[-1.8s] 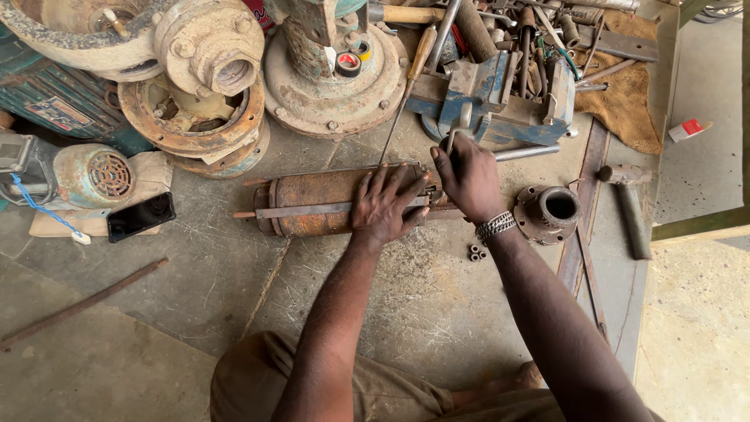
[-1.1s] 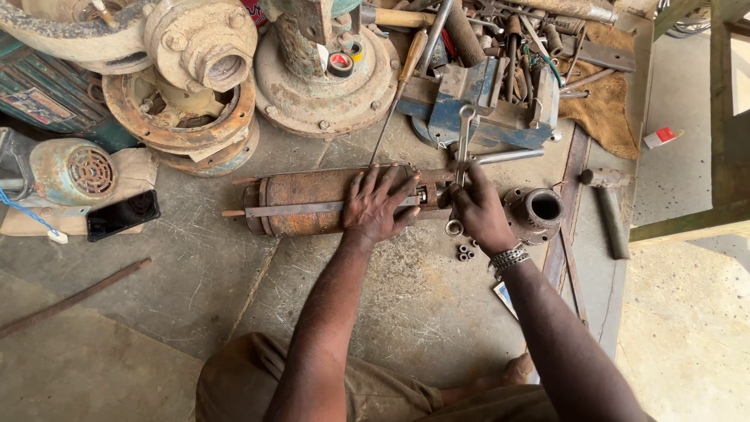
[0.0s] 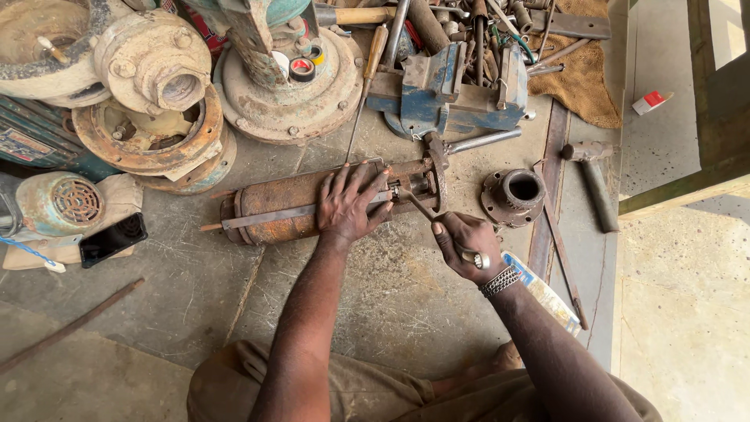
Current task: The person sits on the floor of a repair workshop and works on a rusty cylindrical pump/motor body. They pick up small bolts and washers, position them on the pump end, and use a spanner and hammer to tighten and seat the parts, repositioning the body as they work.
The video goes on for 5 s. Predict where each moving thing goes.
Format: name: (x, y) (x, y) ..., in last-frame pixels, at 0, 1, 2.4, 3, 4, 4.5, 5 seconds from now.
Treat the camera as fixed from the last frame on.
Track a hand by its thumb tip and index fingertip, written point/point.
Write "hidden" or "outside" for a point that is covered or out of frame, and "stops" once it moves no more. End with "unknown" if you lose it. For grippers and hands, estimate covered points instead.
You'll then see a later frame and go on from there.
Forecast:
steel ring spanner: (441, 224) (436, 224) (436, 249) (433, 246) (409, 133) (444, 225) (429, 246)
right hand: (435, 225)/(442, 230) (416, 233)/(428, 225) (430, 250)/(430, 240) (424, 248)/(425, 242) (390, 133)/(409, 146) (429, 200)/(424, 193) (412, 232)/(411, 217)

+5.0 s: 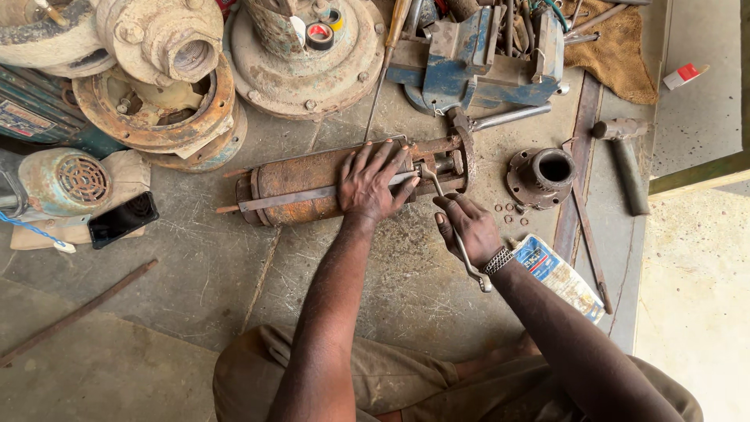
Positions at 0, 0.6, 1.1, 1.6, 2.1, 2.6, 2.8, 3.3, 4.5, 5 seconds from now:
steel ring spanner: (455, 229) (430, 106) (464, 211) (455, 233) (475, 103) (457, 228) (451, 232) (439, 99) (456, 236) (430, 104)
left hand: (415, 182)/(402, 146) (418, 192)/(406, 151) (419, 184)/(404, 147) (422, 186)/(408, 149) (421, 185)/(408, 148) (418, 184)/(405, 146) (419, 186)/(406, 148) (422, 189)/(408, 148) (428, 185)/(415, 149) (430, 189)/(418, 151)
right hand: (438, 214)/(435, 198) (409, 95)/(422, 122) (443, 192)/(440, 187) (434, 223)/(436, 216) (454, 85)/(457, 114) (433, 224)/(438, 208) (430, 230)/(433, 215) (422, 90)/(430, 127) (434, 221)/(442, 220) (410, 92)/(429, 110)

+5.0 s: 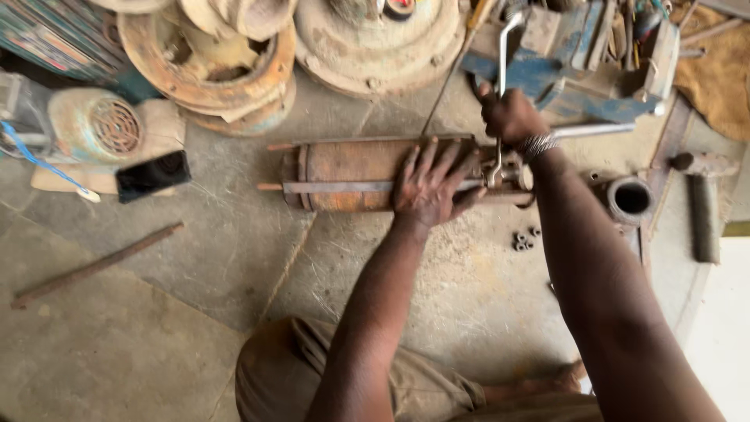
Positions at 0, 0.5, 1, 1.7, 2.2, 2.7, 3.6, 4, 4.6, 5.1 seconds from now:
steel ring spanner: (500, 100) (531, 227) (498, 249) (514, 97) (590, 172) (510, 248) (548, 119) (572, 93) (517, 249) (551, 217)
right hand: (481, 83)/(496, 106) (511, 191)/(503, 186) (478, 233)/(481, 227) (496, 68)/(492, 107) (570, 149)/(543, 159) (485, 238)/(489, 226) (530, 92)/(506, 114) (555, 61)/(537, 94) (501, 228)/(501, 223) (524, 182)/(509, 180)

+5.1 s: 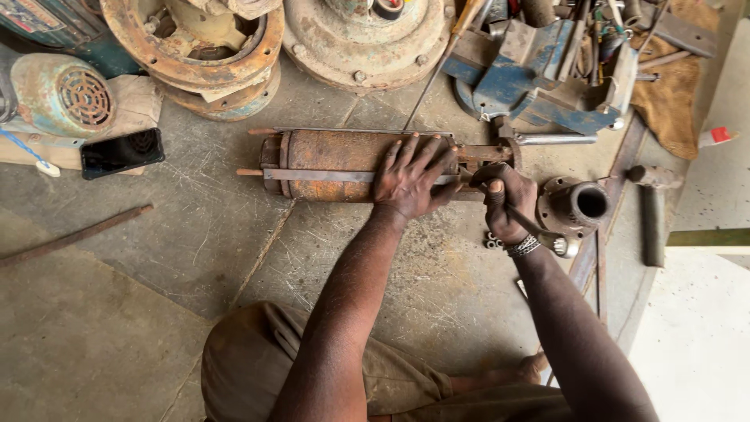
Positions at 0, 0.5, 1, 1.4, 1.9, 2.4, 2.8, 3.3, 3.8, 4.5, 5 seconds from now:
steel ring spanner: (518, 216) (493, 105) (511, 226) (480, 246) (525, 158) (539, 111) (489, 238) (505, 226) (506, 105) (491, 238) (478, 242)
right hand: (495, 181)/(481, 180) (478, 88)/(472, 119) (491, 192)/(484, 186) (462, 231)/(468, 224) (480, 143)/(490, 122) (514, 94)/(512, 132) (471, 216)/(480, 214) (485, 181)/(481, 197) (490, 85)/(500, 119) (477, 215)/(475, 205) (460, 219)/(463, 210)

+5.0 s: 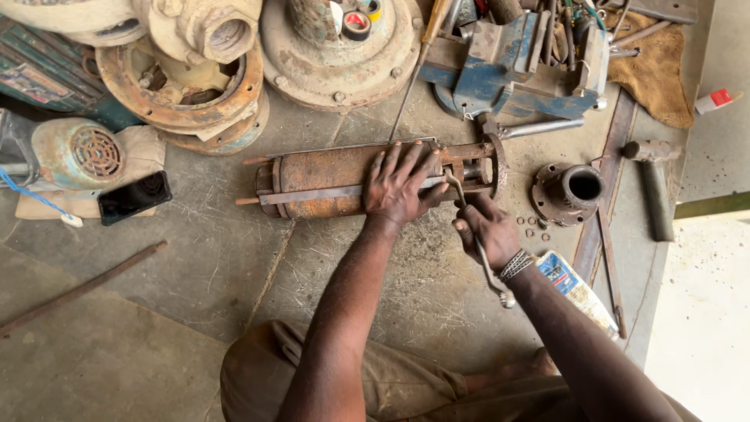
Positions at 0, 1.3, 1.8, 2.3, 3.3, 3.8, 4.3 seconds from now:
steel ring spanner: (476, 239) (478, 237) (503, 211) (499, 100) (483, 237) (495, 128) (526, 124)
right hand: (455, 219)/(458, 209) (460, 214)/(462, 205) (484, 169)/(476, 189) (478, 83)/(484, 122) (467, 213)/(468, 212) (479, 110)/(478, 144) (506, 93)/(503, 124)

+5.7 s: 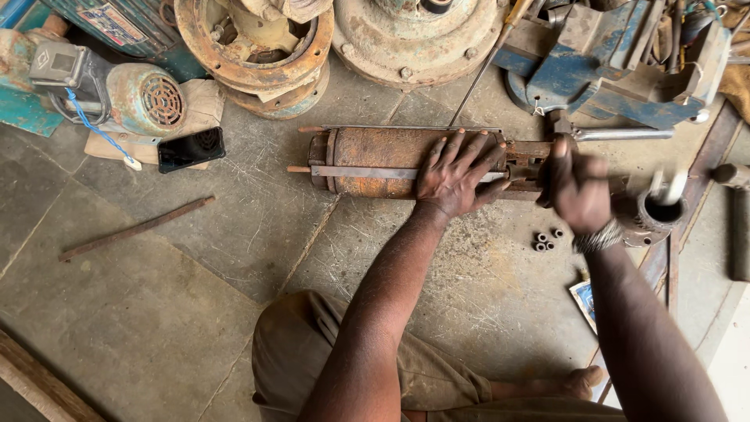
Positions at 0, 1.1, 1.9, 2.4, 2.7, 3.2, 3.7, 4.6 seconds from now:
steel ring spanner: (592, 178) (514, 242) (588, 103) (552, 243) (597, 224) (571, 207) (565, 202) (557, 93)
rusty cylindrical pump body: (431, 163) (422, 164) (424, 165) (419, 160) (418, 153) (420, 160) (427, 158) (429, 161)
left hand: (505, 187)/(500, 143) (498, 183)/(493, 139) (495, 187)/(491, 142) (482, 178)/(486, 139) (405, 174)/(405, 145) (375, 174)/(377, 161) (419, 198)/(398, 145) (416, 201)/(396, 147)
right hand: (557, 146)/(544, 174) (497, 230)/(504, 216) (561, 96)/(553, 133) (529, 240)/(557, 268) (582, 195)/(565, 205) (541, 175)/(538, 180) (535, 170)/(530, 176) (540, 72)/(538, 126)

